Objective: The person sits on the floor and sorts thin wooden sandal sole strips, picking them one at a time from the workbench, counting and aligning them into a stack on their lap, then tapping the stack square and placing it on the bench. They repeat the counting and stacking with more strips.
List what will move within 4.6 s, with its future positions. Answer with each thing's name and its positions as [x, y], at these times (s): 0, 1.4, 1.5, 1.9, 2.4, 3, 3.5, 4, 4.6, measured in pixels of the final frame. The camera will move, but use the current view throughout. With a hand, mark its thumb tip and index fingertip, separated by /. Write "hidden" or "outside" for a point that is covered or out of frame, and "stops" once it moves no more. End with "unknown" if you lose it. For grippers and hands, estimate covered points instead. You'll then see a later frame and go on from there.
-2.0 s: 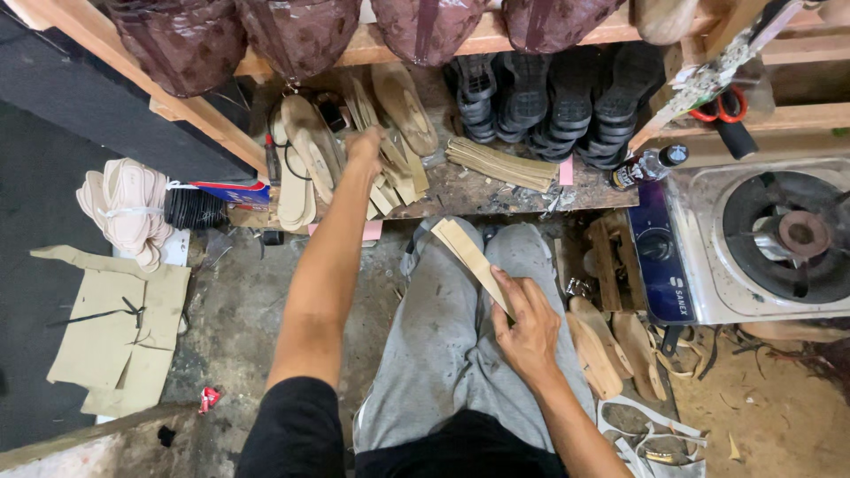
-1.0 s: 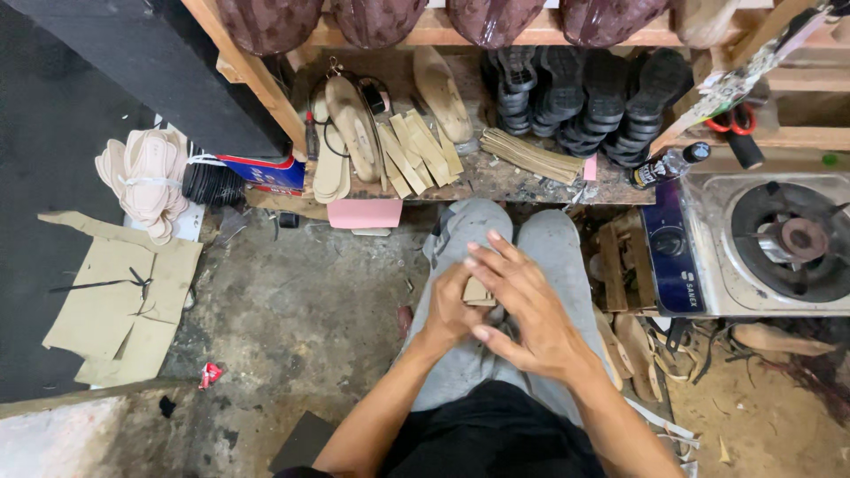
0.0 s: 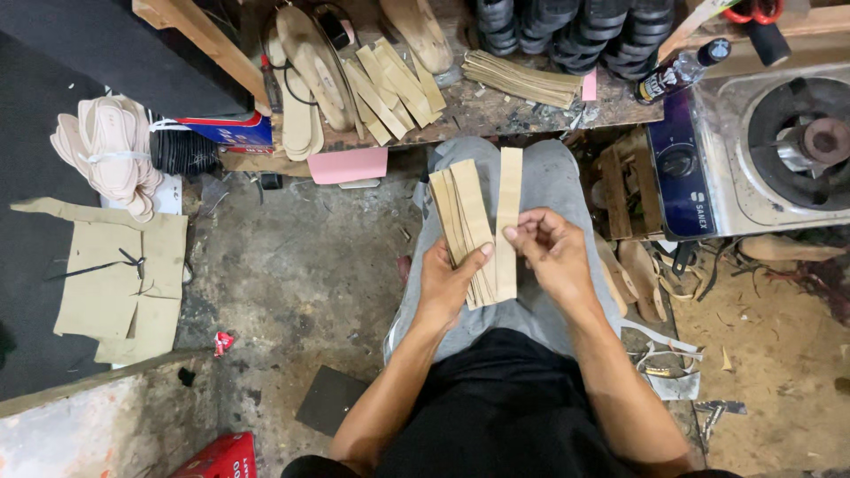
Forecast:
stack of tan sole strips: [509, 223] [500, 213] [510, 206] [510, 199] [510, 198] [513, 209] [516, 212] [520, 212] [512, 216]
left hand: [487, 249]/[485, 232] [477, 240]/[478, 227] [469, 235]/[475, 226] [485, 243]/[484, 230] [482, 243]/[479, 227] [480, 241]/[481, 228] [469, 236]/[476, 229] [478, 236]/[487, 230] [488, 238]/[493, 223]
right hand: [509, 229]/[513, 224] [508, 219]/[508, 201] [524, 210]/[523, 194] [496, 230]/[501, 211] [513, 218]/[515, 196] [522, 216]/[527, 190] [532, 206]/[541, 181] [524, 205]/[529, 183] [516, 212]/[521, 189]

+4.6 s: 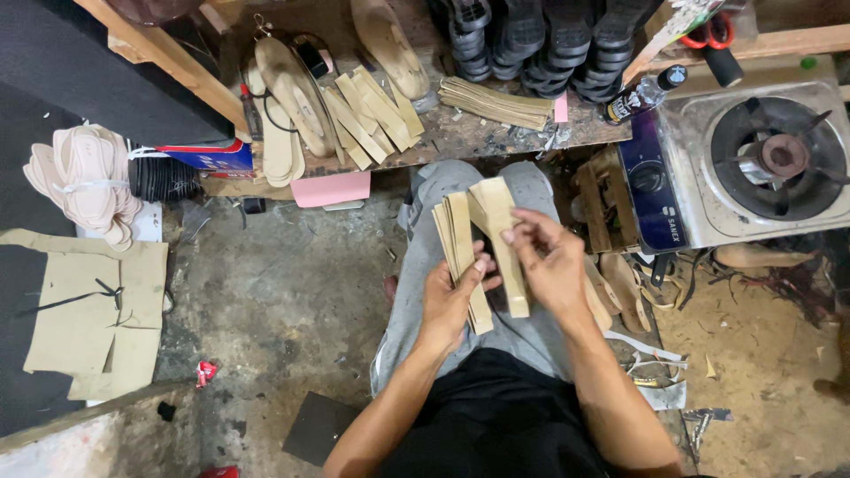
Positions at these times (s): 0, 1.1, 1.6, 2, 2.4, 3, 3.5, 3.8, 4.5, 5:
bundle of tan sole strips: [461, 260] [460, 269] [450, 258] [425, 245] [458, 267] [473, 259] [417, 253] [421, 252] [418, 252] [410, 255]
stack of tan sole strips: [501, 242] [501, 247] [501, 242] [502, 236] [511, 232] [503, 235] [547, 204] [574, 187] [483, 117] [452, 93]
left hand: [478, 264]/[483, 249] [472, 259]/[480, 251] [464, 254]/[471, 247] [440, 238]/[442, 226] [470, 261]/[474, 244] [489, 259]/[497, 243] [425, 245]/[428, 230] [430, 243]/[434, 229] [429, 241]/[433, 228] [419, 244]/[423, 231]
right hand: [504, 238]/[508, 216] [507, 230]/[511, 211] [501, 230]/[505, 207] [497, 241]/[512, 208] [509, 230]/[516, 223] [496, 250]/[510, 205] [532, 213]/[540, 198] [552, 214]/[557, 202] [514, 150]/[515, 141] [463, 114]/[467, 101]

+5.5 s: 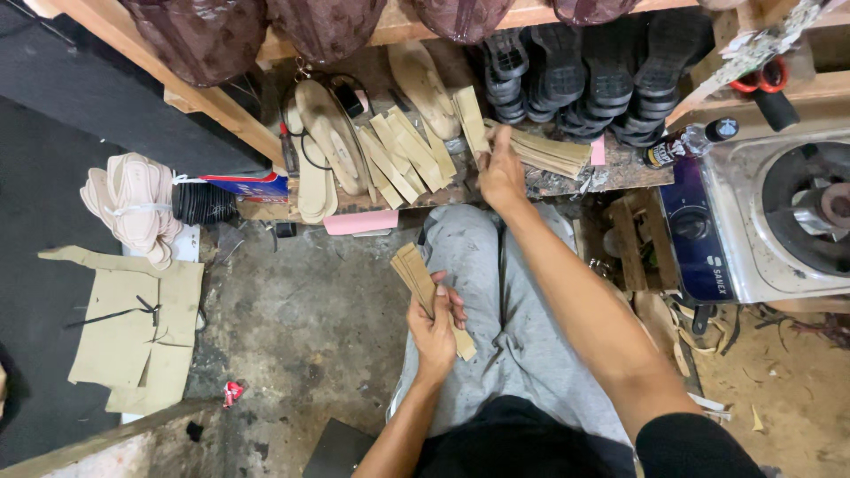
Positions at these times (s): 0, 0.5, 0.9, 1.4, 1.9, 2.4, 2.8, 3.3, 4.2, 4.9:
bundle of tan sole strips: [432, 300] [433, 294] [490, 268] [572, 242] [573, 244] [573, 243] [518, 250] [512, 269] [545, 250] [546, 250]
loose bunch of tan strips: [405, 155] [405, 155] [405, 155] [394, 151] [377, 137] [380, 169] [380, 169] [380, 169] [368, 159] [373, 154]
left hand: [441, 288]/[446, 275] [429, 279]/[445, 274] [476, 268]/[485, 248] [445, 180]/[436, 138] [392, 168]/[395, 143] [424, 207]/[429, 176] [535, 338]/[509, 265] [492, 282]/[479, 248] [414, 190]/[382, 162] [385, 185]/[353, 157]
right hand: [481, 152]/[491, 139] [502, 144]/[500, 139] [500, 291]/[498, 282] [557, 262]/[555, 256] [559, 264]/[555, 254] [558, 258]/[556, 251] [529, 256]/[513, 254] [523, 280]/[506, 273] [540, 264]/[542, 246] [539, 264]/[542, 247]

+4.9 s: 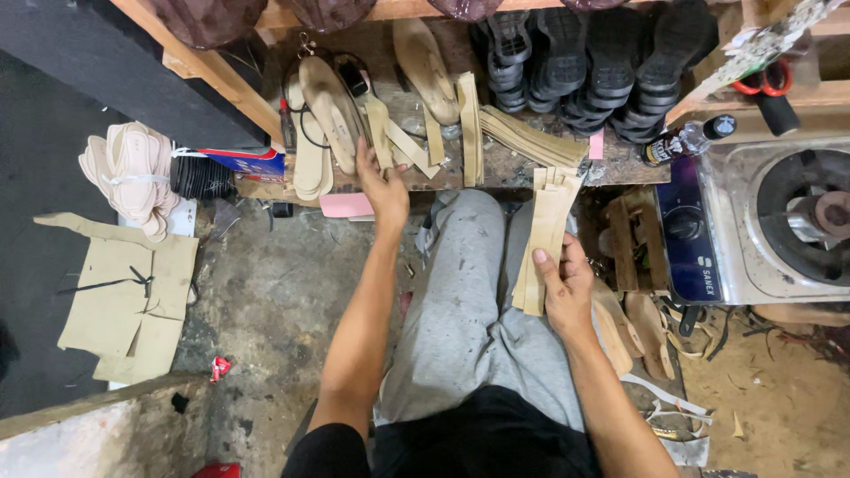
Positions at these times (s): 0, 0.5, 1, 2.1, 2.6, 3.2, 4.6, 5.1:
bundle of tan sole strips: [546, 239] [539, 233] [535, 247] [555, 249] [552, 248] [484, 285] [451, 295] [453, 299]
stack of tan sole strips: hidden hidden hidden hidden hidden hidden [501, 259] [497, 285]
loose bunch of tan strips: [380, 133] [447, 222] [518, 255] hidden hidden hidden hidden hidden
single tan sole strip: [434, 135] [434, 135] [434, 135] [434, 137] [442, 158] [485, 244] hidden hidden
left hand: [391, 166]/[361, 136] [443, 253]/[448, 211] [483, 304]/[491, 264] [442, 144]/[434, 134] [455, 223]/[444, 191] [496, 288]/[499, 262] [458, 294]/[455, 280] [474, 298]/[465, 278]
right hand: [539, 252]/[543, 235] [533, 239]/[535, 225] [527, 262]/[528, 239] [552, 258]/[553, 241] [551, 257]/[552, 237] [489, 303]/[496, 274] [520, 269]/[525, 243] [497, 292]/[497, 272]

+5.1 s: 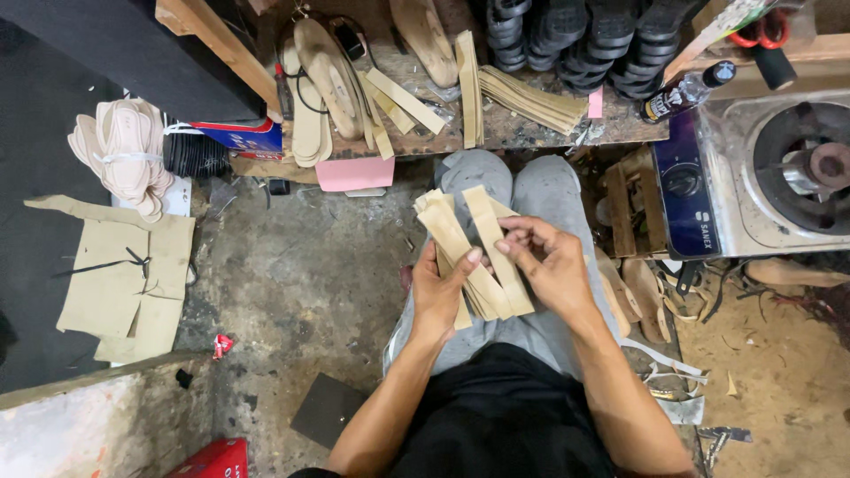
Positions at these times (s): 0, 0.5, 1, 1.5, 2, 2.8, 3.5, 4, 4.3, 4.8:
stack of tan sole strips: [499, 239] [506, 215] [502, 213] [524, 224] [521, 231] [506, 218] [516, 222] [527, 225] [519, 227] [499, 224]
left hand: [477, 254]/[467, 235] [455, 257]/[449, 237] [470, 245]/[458, 232] [468, 246]/[462, 226] [460, 257]/[459, 247] [454, 256]/[457, 240] [471, 250]/[469, 234] [473, 250]/[470, 233] [470, 256]/[465, 223] [460, 246]/[462, 227]
right hand: [500, 246]/[500, 227] [523, 222]/[522, 210] [516, 235]/[518, 215] [517, 239]/[515, 214] [558, 209]/[556, 182] [516, 243]/[514, 221] [513, 244]/[509, 222] [494, 262]/[496, 227] [508, 243]/[511, 211] [518, 241]/[513, 226]

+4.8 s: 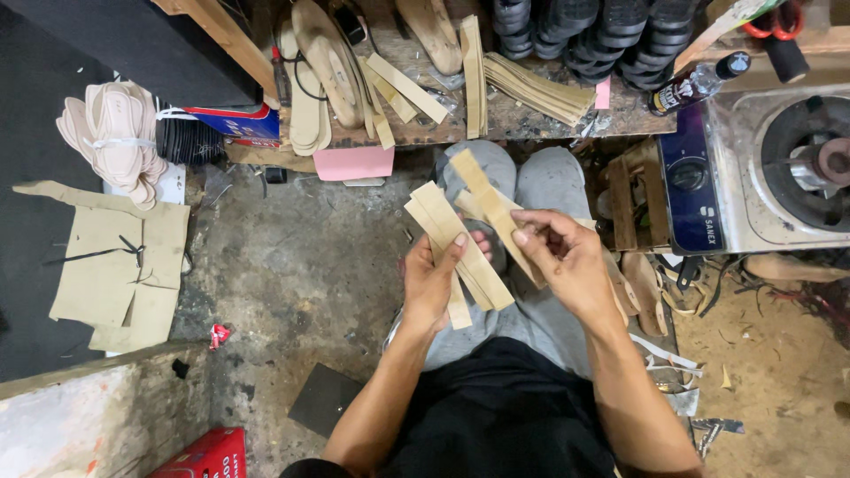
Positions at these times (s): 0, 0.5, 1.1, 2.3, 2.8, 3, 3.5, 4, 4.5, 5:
bundle of tan sole strips: [456, 250] [447, 254] [451, 249] [451, 250] [507, 340] [511, 355] [503, 350] stops
stack of tan sole strips: [502, 218] [506, 209] [521, 217] [507, 217] [502, 217] [496, 217] [512, 216] [513, 237] [499, 233] [484, 233]
small bunch of tan strips: hidden hidden hidden hidden hidden hidden hidden hidden [554, 228] [536, 234]
left hand: [461, 240]/[463, 220] [447, 237]/[452, 229] [480, 243]/[463, 208] [463, 242]/[460, 222] [506, 353]/[509, 334] [525, 367]/[532, 318] [479, 257]/[473, 227] [511, 265]/[517, 239] [504, 261]/[503, 236] [489, 251]/[497, 236]
right hand: [521, 236]/[516, 221] [539, 226]/[528, 210] [502, 249]/[494, 233] [522, 236]/[513, 216] [508, 236]/[514, 184] [504, 237]/[502, 201] [508, 240]/[517, 187] [514, 240]/[528, 219] [545, 227]/[548, 215] [539, 231]/[536, 213]

